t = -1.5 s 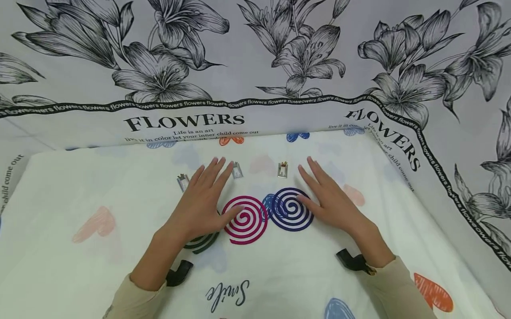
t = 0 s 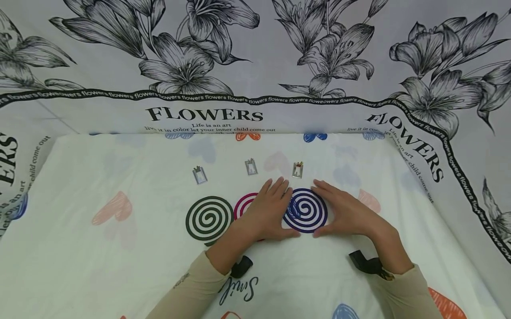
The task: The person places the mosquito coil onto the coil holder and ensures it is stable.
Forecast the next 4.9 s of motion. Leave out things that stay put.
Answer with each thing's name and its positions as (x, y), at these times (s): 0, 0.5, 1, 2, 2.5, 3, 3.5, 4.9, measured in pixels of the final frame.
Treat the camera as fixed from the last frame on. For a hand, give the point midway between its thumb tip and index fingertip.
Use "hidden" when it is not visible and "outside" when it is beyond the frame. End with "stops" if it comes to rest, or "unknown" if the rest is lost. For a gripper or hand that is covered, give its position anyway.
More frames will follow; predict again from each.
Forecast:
purple mosquito coil: (305, 210) (306, 211) (305, 211) (306, 189) (304, 166) (304, 161) stops
left hand: (291, 212) (291, 212) (291, 213) (293, 192) (290, 168) (291, 162) (293, 161) (290, 150)
right hand: (307, 212) (308, 213) (307, 211) (309, 191) (305, 167) (305, 161) (306, 148) (307, 147)

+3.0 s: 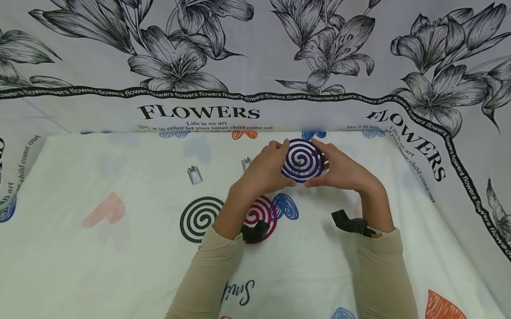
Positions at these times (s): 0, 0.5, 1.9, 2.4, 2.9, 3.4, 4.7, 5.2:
left hand: (288, 161) (290, 160) (287, 149) stops
right hand: (303, 160) (304, 147) (305, 145) (302, 147) stops

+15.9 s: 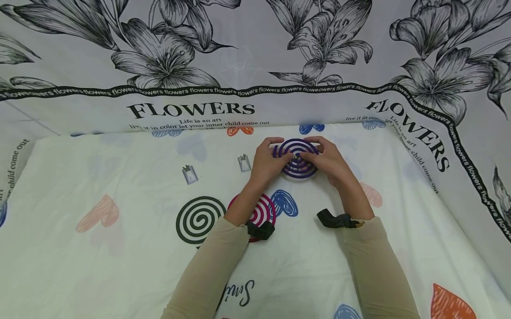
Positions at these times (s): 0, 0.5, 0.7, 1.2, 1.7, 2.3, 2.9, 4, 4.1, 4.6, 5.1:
left hand: (282, 146) (282, 148) (282, 148) (283, 149) (285, 145) (279, 142) (240, 170) (221, 196) (221, 196) (218, 191) (219, 191)
right hand: (298, 145) (299, 147) (299, 147) (300, 146) (302, 141) (303, 135) (284, 142) (249, 209) (248, 211) (243, 216) (242, 216)

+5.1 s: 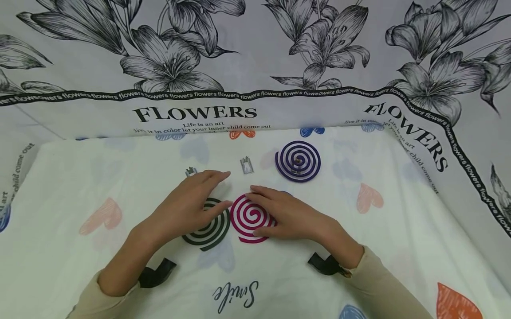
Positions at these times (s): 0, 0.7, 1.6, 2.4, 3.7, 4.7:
pink mosquito coil: (253, 217) (253, 217) (253, 217) (254, 216) (254, 211) (249, 184)
left hand: (223, 191) (229, 201) (234, 213) (237, 221) (238, 216) (232, 190)
right hand: (245, 216) (247, 218) (252, 219) (255, 217) (255, 210) (249, 186)

